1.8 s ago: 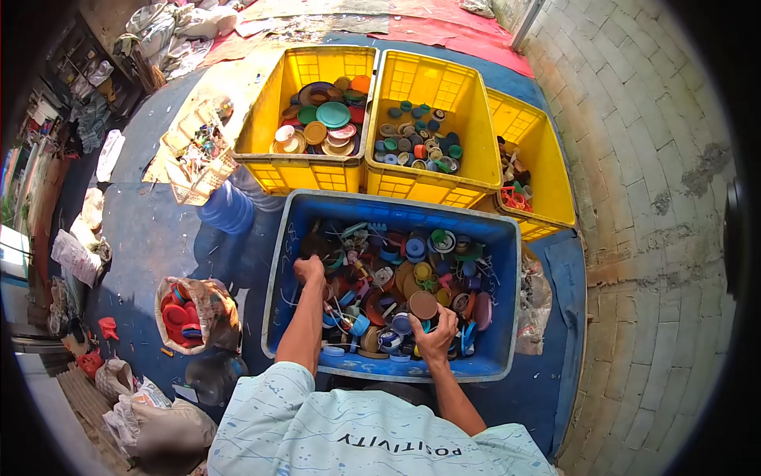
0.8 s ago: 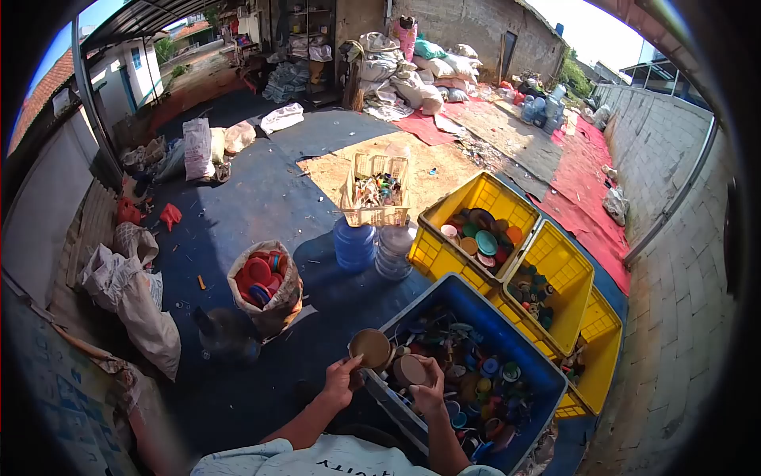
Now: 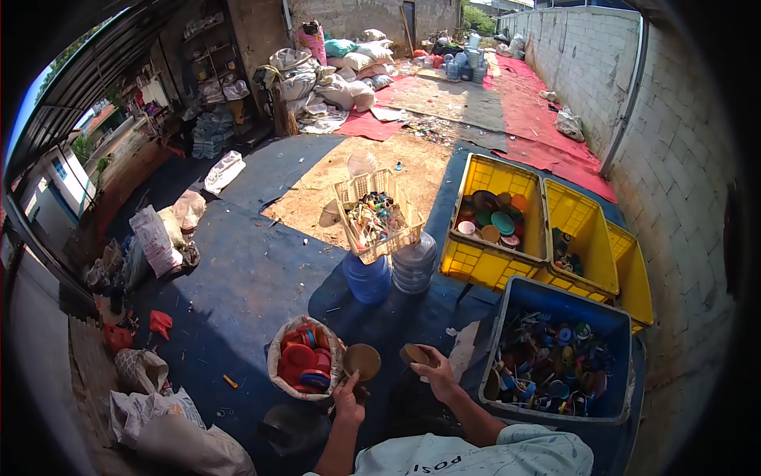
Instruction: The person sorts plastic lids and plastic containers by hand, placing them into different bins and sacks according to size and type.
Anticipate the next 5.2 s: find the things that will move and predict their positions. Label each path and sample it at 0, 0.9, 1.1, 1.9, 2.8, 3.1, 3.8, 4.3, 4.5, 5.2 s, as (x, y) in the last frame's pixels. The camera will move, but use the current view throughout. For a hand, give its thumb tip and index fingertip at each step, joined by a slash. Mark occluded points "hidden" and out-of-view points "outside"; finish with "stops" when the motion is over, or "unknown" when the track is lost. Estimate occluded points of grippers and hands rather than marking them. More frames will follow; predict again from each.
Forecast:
tan round lid: (361, 362) (480, 237) (494, 223) hidden hidden hidden hidden hidden hidden hidden
brown round lid: (417, 355) (506, 261) (515, 232) hidden hidden hidden hidden hidden hidden hidden
light blue flip-top cap: (529, 388) (529, 388) (529, 388) (529, 388) (529, 388) (532, 387) (521, 393) (534, 378) (531, 373) (528, 366)
left hand: (357, 373)/(355, 371) (474, 237)/(472, 241) (487, 222)/(485, 227) (513, 237)/(510, 240) (532, 383)/(530, 379) (537, 392)/(545, 382) (526, 393)/(537, 380) (556, 377)/(542, 369) (550, 374)/(540, 365) (544, 364)/(533, 357)
right hand: (414, 365)/(416, 347) (501, 256)/(509, 264) (509, 227)/(520, 238) (504, 258)/(517, 266) (476, 455)/(480, 460) (524, 453)/(527, 456) (593, 395)/(596, 390) (583, 366)/(582, 361) (565, 352)/(565, 346) (555, 343)/(554, 343)

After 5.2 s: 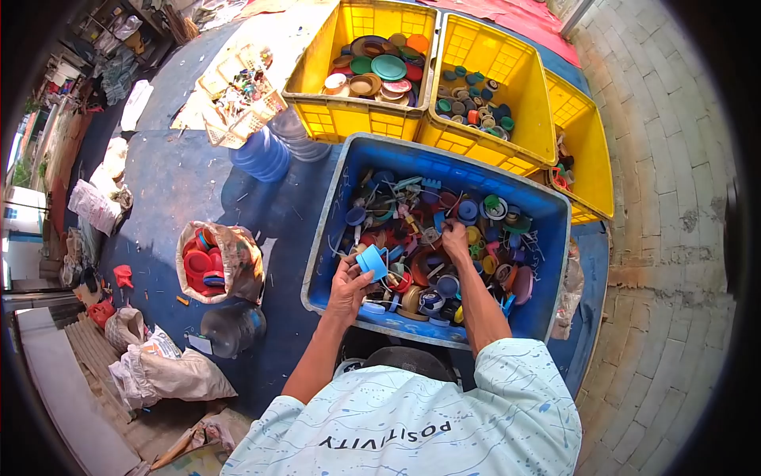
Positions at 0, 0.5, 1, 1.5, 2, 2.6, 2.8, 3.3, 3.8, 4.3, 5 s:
light blue flip-top cap: (371, 263) (400, 246) (441, 237) (534, 95) hidden hidden hidden hidden hidden hidden hidden
blue round cap: (442, 221) (471, 256) (482, 256) (552, 120) hidden hidden hidden hidden hidden hidden hidden
white pump dispenser: hidden hidden hidden hidden hidden hidden hidden hidden (420, 237) (426, 269) (220, 360)
small dark pump with thin tube: hidden hidden hidden hidden hidden hidden hidden (476, 257) (493, 275) (475, 265) (240, 334)
left hand: (368, 272)/(363, 255) (388, 247)/(393, 241) (425, 234)/(430, 236) (508, 96)/(509, 114) (397, 243)/(402, 248) (398, 264)/(404, 266) (401, 261)/(406, 262) (418, 236)/(418, 240) (429, 236)/(429, 241) (432, 286)/(434, 284) (231, 370)/(236, 367)
right hand: (445, 224)/(445, 222) (485, 258)/(477, 256) (493, 263)/(488, 264) (560, 145)/(553, 142) (484, 250)/(482, 246) (453, 237)/(452, 236) (459, 245)/(460, 247) (483, 265)/(480, 266) (496, 281)/(491, 282) (479, 275)/(474, 273) (247, 343)/(248, 342)

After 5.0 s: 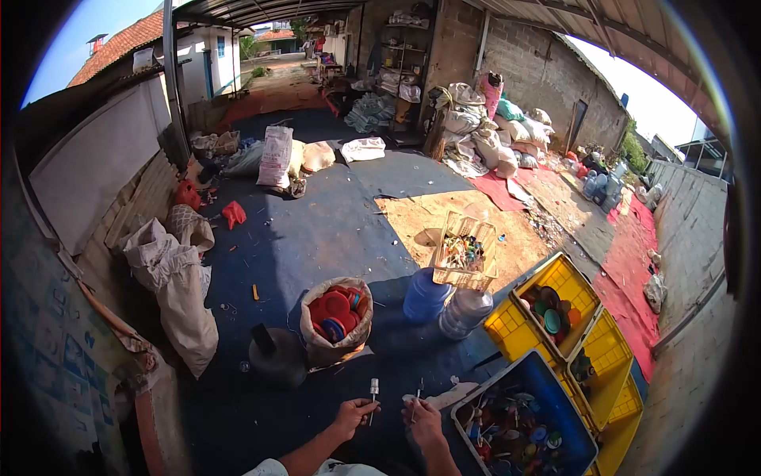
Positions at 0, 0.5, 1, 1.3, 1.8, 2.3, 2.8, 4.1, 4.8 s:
white pump dispenser: (373, 390) (352, 348) (429, 280) (450, 266) (472, 234) hidden hidden hidden hidden
small dark pump with thin tube: (419, 392) (401, 345) (456, 289) (474, 282) (486, 237) hidden hidden hidden hidden
blue spout cap: hidden hidden hidden hidden hidden hidden hidden (551, 466) (565, 473)
left hand: (376, 403)/(379, 405) (354, 359)/(357, 361) (429, 287)/(429, 289) (450, 273)/(450, 275) (474, 234)/(473, 237) (473, 263)/(470, 266) (514, 314)/(508, 316) (525, 452)/(521, 454) (516, 459)/(514, 458)
right hand: (418, 401)/(415, 400) (398, 353)/(396, 354) (456, 292)/(453, 293) (472, 286)/(470, 287) (486, 237)/(483, 241) (473, 277)/(474, 286) (475, 342)/(477, 349) outside (524, 472)/(521, 469)

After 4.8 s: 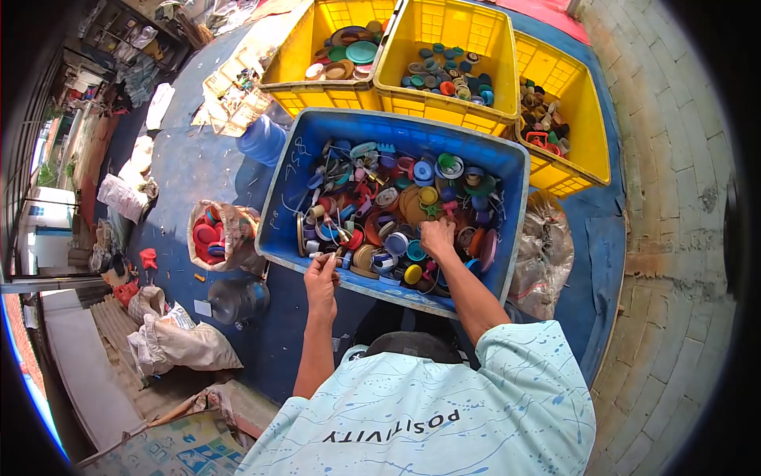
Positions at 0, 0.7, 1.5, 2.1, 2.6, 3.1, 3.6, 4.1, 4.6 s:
teal cap: (416, 251) (420, 251) (423, 236) (447, 231) (491, 222) (511, 214) (556, 135) stops
blue spout cap: (442, 230) (479, 229) (485, 247) (475, 247) (570, 248) (600, 235) hidden hidden hidden
left hand: (332, 256)/(333, 256) (419, 259)/(422, 240) (430, 241)/(420, 226) (442, 246)/(449, 223) (535, 250)/(532, 233) (584, 226)/(578, 222) (580, 180)/(578, 182) (427, 216)/(430, 218) (357, 220)/(362, 221)
right hand: (428, 235)/(425, 232) (485, 238)/(483, 236) (491, 259)/(490, 256) (486, 262)/(483, 261) (565, 264)/(562, 264) (595, 245)/(592, 246) (598, 209)/(593, 204) (560, 259)/(557, 256) (435, 217)/(438, 216)

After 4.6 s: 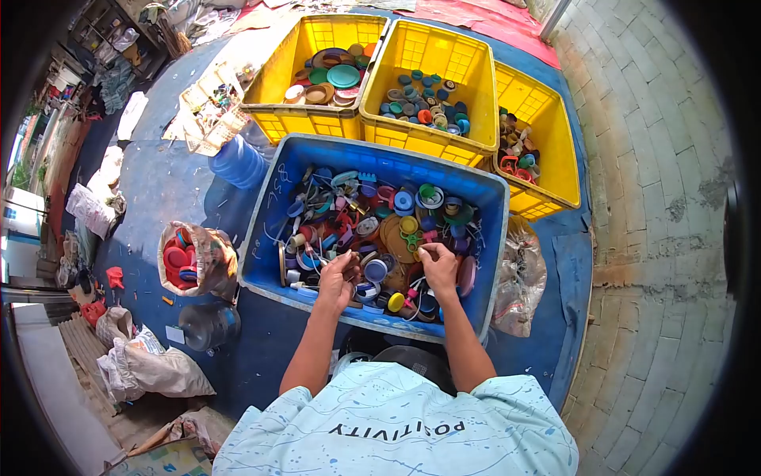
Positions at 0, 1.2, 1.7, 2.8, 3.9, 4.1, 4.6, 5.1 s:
large gold lid: (401, 240) (446, 248) (465, 265) (354, 229) (211, 204) (230, 169) (272, 151) (302, 103)
large gold lid: (390, 231) (390, 231) (400, 232) (272, 288) (181, 245) (188, 202) (231, 143) (266, 83)
left hand: (347, 253)/(352, 254) (374, 228)/(374, 231) (393, 238)/(390, 241) (258, 316)/(260, 314) (154, 256)/(157, 254) (160, 208)/(162, 206) (194, 133)/(197, 134) (227, 63)/(231, 65)
right hand: (422, 249)/(424, 247) (461, 252)/(469, 245) (479, 278)/(485, 276) (353, 260)/(359, 258) (182, 214)/(186, 213) (198, 172)/(203, 172) (234, 139)/(239, 140) (260, 79)/(266, 81)

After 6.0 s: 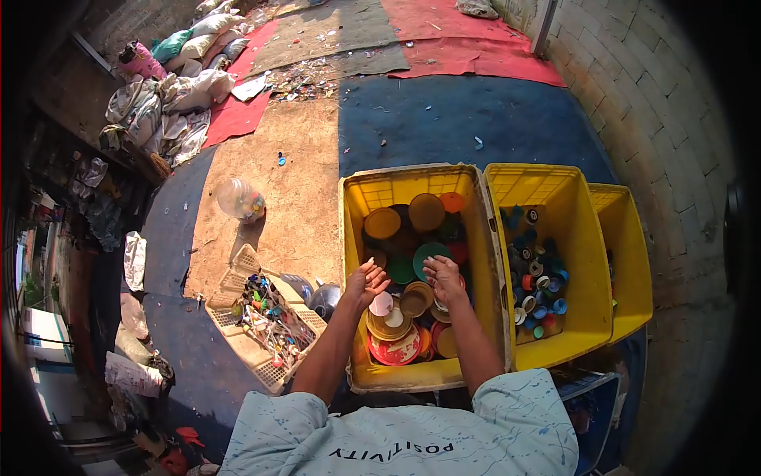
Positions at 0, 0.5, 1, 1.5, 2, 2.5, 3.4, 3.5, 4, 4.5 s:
white round cap: hidden hidden hidden (526, 454) (526, 454) (526, 454) (526, 453) (529, 453) outside outside
left hand: (371, 259)/(376, 265) (362, 356)/(369, 355) (362, 439)/(358, 444) outside outside outside/(532, 472) (540, 457)/(533, 453) (543, 458)/(533, 453) outside/(565, 475) outside
right hand: (430, 257)/(434, 256) (421, 359)/(425, 351) (393, 466)/(407, 458) outside outside outside (596, 463)/(599, 456) (596, 462)/(598, 454) outside outside

